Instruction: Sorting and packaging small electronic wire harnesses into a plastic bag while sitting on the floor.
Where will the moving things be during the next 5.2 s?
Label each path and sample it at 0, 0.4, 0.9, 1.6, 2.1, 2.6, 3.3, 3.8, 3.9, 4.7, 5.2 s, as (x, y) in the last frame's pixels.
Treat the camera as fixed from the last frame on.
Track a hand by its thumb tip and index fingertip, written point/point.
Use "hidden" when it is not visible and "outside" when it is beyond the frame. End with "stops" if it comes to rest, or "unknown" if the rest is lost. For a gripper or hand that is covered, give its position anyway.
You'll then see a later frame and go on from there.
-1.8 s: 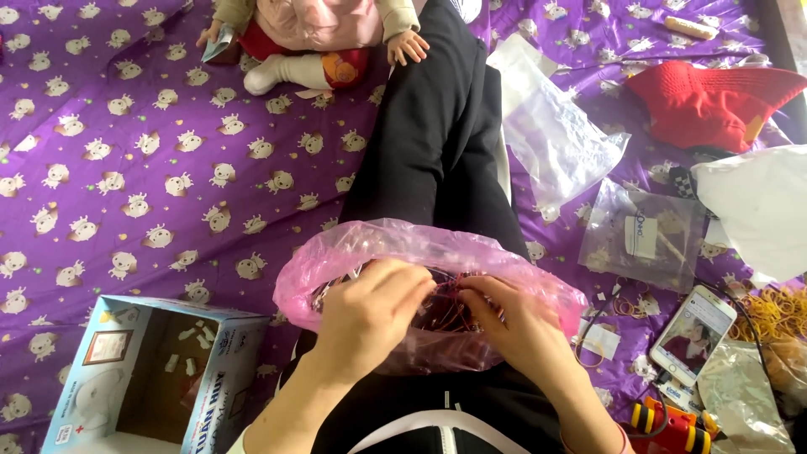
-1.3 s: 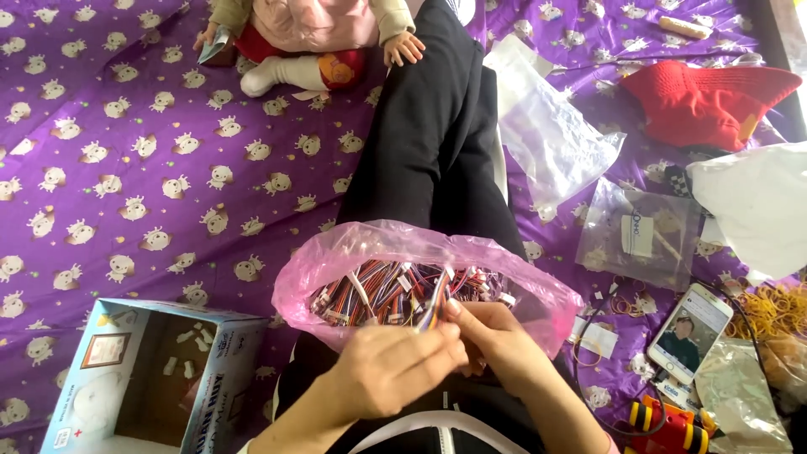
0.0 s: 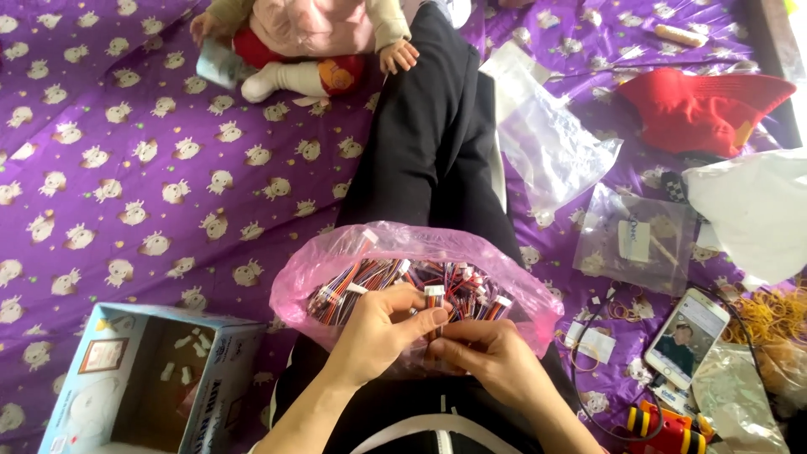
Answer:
flat multicolored harness with wide white connector: (435, 315) (444, 314) (443, 324) (464, 334) (463, 336) (461, 333) (441, 307) (432, 385) (434, 391) (444, 318) (428, 307)
left hand: (444, 319)/(442, 325) (446, 311)/(451, 316) (446, 321)/(450, 328) (460, 341)/(456, 356) (463, 348)/(456, 362) (459, 348)/(452, 364) (448, 318)/(451, 325) (420, 393)/(419, 389) (422, 398)/(418, 395) (462, 332)/(476, 298) (439, 317)/(444, 305)
right hand: (436, 349)/(430, 349) (430, 350)/(428, 368) (452, 344)/(447, 335) (470, 326)/(461, 328) (469, 328)/(455, 321) (468, 329)/(454, 324) (496, 294)/(478, 291) (488, 304)/(481, 286) (482, 305)/(483, 280) (498, 321)/(493, 311) (517, 314)/(513, 303)

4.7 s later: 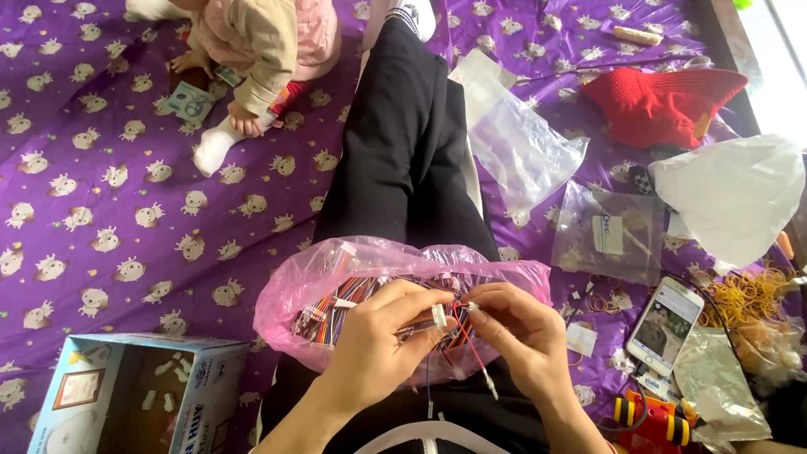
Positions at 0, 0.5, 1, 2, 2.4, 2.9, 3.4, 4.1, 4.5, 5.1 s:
flat multicolored harness with wide white connector: (416, 323) (404, 312) (422, 286) stops
bunch of thin wires with small white connectors: (464, 338) (464, 337) (489, 339) (370, 293) (403, 315) (388, 307) (368, 306) (407, 313) (418, 319) (367, 299)
left hand: (439, 334)/(450, 300) (418, 321)/(422, 309) (428, 319)/(441, 291) (381, 295)/(405, 297) (410, 322)/(414, 323) (386, 310)/(413, 310) (389, 301)/(391, 293) (406, 312)/(409, 305) (430, 335)/(433, 312) (379, 312)/(394, 310)
right hand: (474, 320)/(469, 311) (494, 312)/(489, 301) (524, 318)/(530, 297) (479, 317)/(464, 298) (470, 328)/(467, 322) (470, 323)/(470, 331) (444, 335)/(437, 327) (423, 333)/(410, 334) (446, 331)/(439, 319) (441, 316)/(437, 308)

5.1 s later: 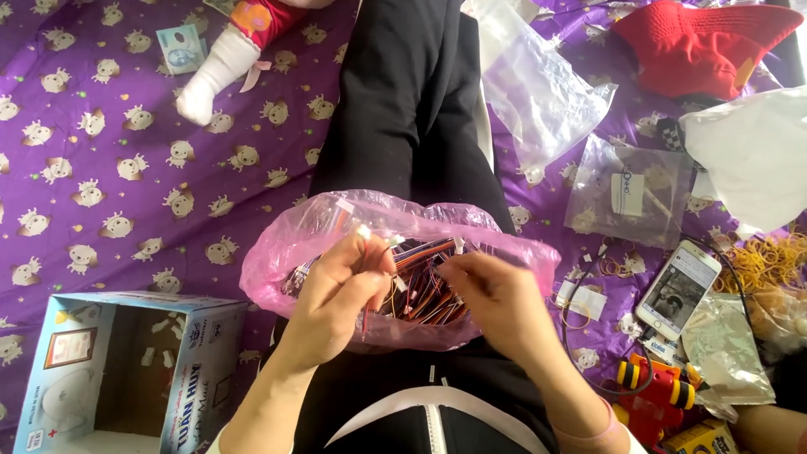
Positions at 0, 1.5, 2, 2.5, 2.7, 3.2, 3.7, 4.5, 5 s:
bunch of thin wires with small white connectors: (371, 260) (403, 300) (411, 267) (412, 271) (397, 258) (448, 275) (454, 285) (476, 266) (468, 267)
left hand: (384, 274)/(401, 273) (403, 295)/(398, 296) (411, 268)/(402, 257) (407, 276)/(393, 275) (397, 269)/(389, 259) (439, 280)/(447, 272) (436, 292)/(456, 281) (490, 290)/(492, 264) (484, 277)/(475, 279)
right hand: (451, 277)/(447, 267) (452, 311)/(445, 287) (481, 332)/(465, 320) (482, 329)/(480, 328) (488, 299)/(487, 282) (485, 284)/(481, 263) (483, 294)/(478, 275) (626, 234)/(526, 212) (587, 270)/(479, 198)

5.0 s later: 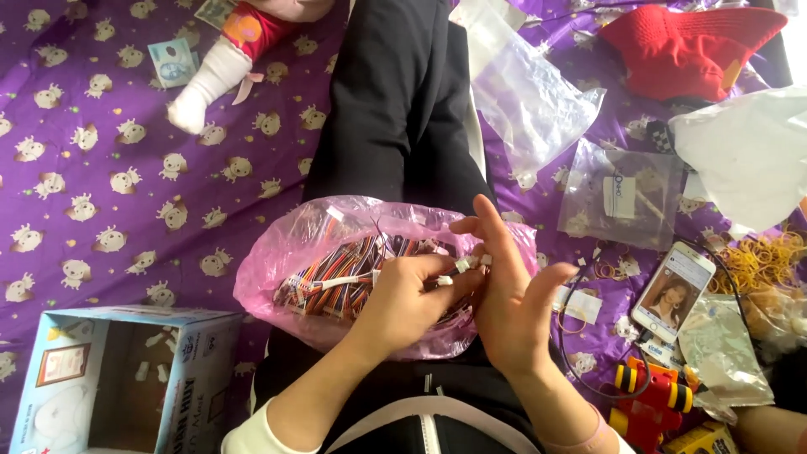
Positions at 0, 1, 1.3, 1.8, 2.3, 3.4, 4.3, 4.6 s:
bunch of thin wires with small white connectors: (456, 270) (312, 241) (368, 258) (380, 263) (314, 238) (385, 262) (320, 256) (364, 274)
left hand: (473, 280)/(465, 281) (331, 228)/(354, 232) (400, 277)/(401, 269) (407, 256)/(411, 262) (331, 222)/(357, 226) (413, 274)/(416, 271) (357, 257)/(367, 246) (386, 284)/(398, 267)
right hand: (569, 271)/(466, 202) (441, 293)/(447, 269) (415, 291)/(424, 284) (415, 294)/(426, 283) (419, 285)/(423, 255) (423, 275)/(416, 273) (380, 263)/(389, 251) (409, 243)/(410, 249)

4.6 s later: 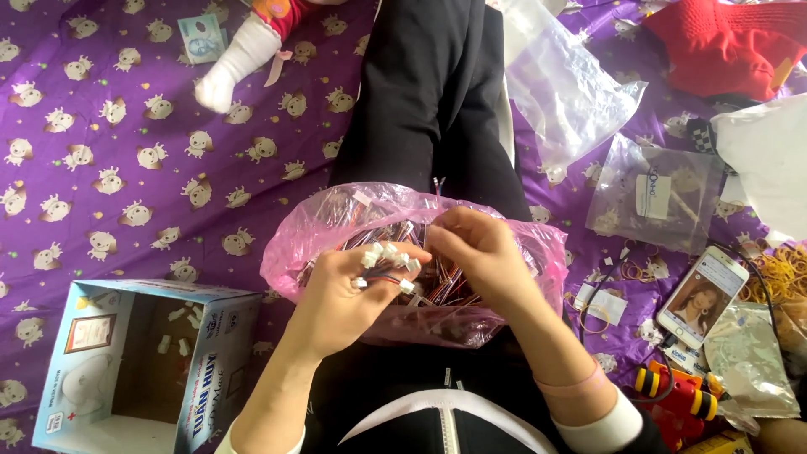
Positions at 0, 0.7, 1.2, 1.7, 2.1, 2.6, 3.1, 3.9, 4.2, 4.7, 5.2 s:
bunch of thin wires with small white connectors: (386, 265) (350, 257) (414, 353) (413, 349) (404, 273) (389, 272) (402, 271) (363, 269) (371, 262) (302, 255) (336, 258)
left hand: (409, 276)/(422, 259) (386, 262)/(400, 269) (391, 350)/(396, 353) (387, 344)/(395, 348) (388, 296)/(423, 243) (406, 282)/(425, 251) (418, 290)/(442, 276) (397, 262)/(424, 267) (421, 270)/(423, 254) (319, 224)/(350, 237) (385, 256)/(392, 226)
right hand: (431, 233)/(432, 239) (428, 275)/(437, 270) (465, 283)/(447, 260) (479, 283)/(475, 234) (470, 277)/(455, 255) (485, 261)/(485, 253) (467, 287)/(466, 285) (473, 268)/(480, 264) (456, 287)/(460, 284) (427, 241)/(412, 196) (436, 253)/(500, 157)

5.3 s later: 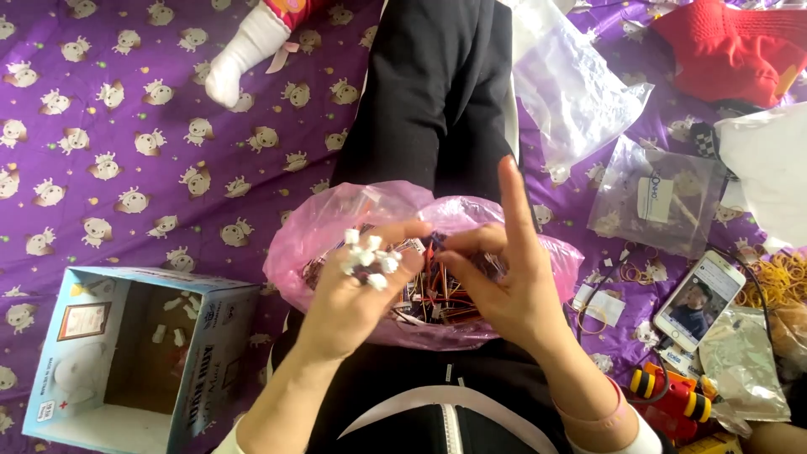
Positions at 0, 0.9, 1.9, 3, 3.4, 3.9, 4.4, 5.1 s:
bunch of thin wires with small white connectors: (369, 259) (349, 252) (406, 280) (376, 242) (407, 258) (387, 246) (380, 259) (440, 245)
left hand: (414, 263)/(427, 231) (375, 230)/(403, 257) (421, 287)/(424, 304) (412, 243)/(420, 255) (440, 271)/(438, 279) (389, 254)/(384, 238) (412, 258)/(403, 279) (460, 266)/(443, 262)
right hand: (445, 262)/(510, 162) (431, 301)/(435, 294) (445, 278)/(449, 266) (446, 233)/(456, 228) (466, 260)/(465, 258) (459, 276)/(458, 266) (446, 241)/(432, 231) (461, 245)/(454, 228)

